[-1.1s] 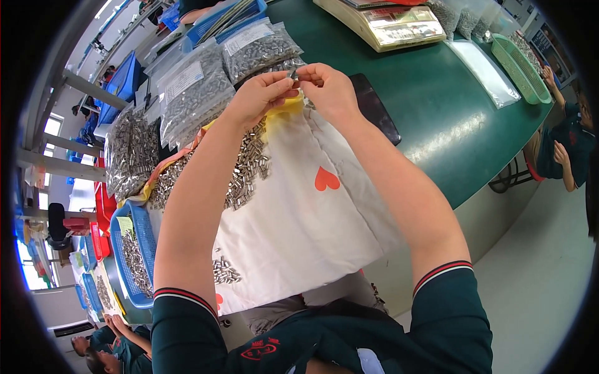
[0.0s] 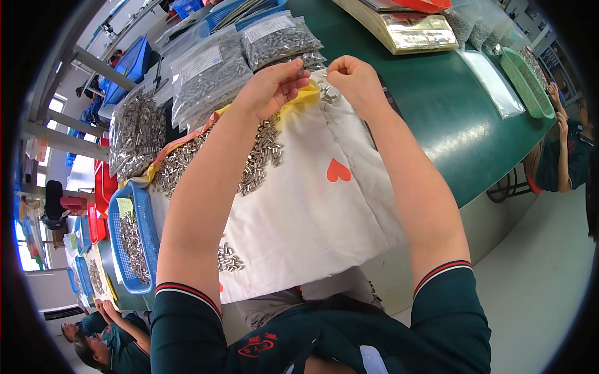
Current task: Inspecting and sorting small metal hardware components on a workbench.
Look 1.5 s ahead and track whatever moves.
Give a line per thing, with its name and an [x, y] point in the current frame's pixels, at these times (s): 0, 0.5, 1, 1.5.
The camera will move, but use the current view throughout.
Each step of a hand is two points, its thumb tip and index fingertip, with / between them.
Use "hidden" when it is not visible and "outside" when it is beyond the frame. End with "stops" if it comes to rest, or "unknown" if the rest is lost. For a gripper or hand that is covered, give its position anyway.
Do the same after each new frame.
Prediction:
round metal ring gauge: [301, 69] [177, 161] [239, 236] [241, 246]
left hand: [300, 65]/[305, 68] [179, 172]/[178, 149] [241, 249]/[238, 231] [241, 261]/[243, 242]
right hand: [327, 78]/[328, 75] [344, 88]/[342, 84] [230, 194]/[232, 192] [232, 193]/[234, 191]

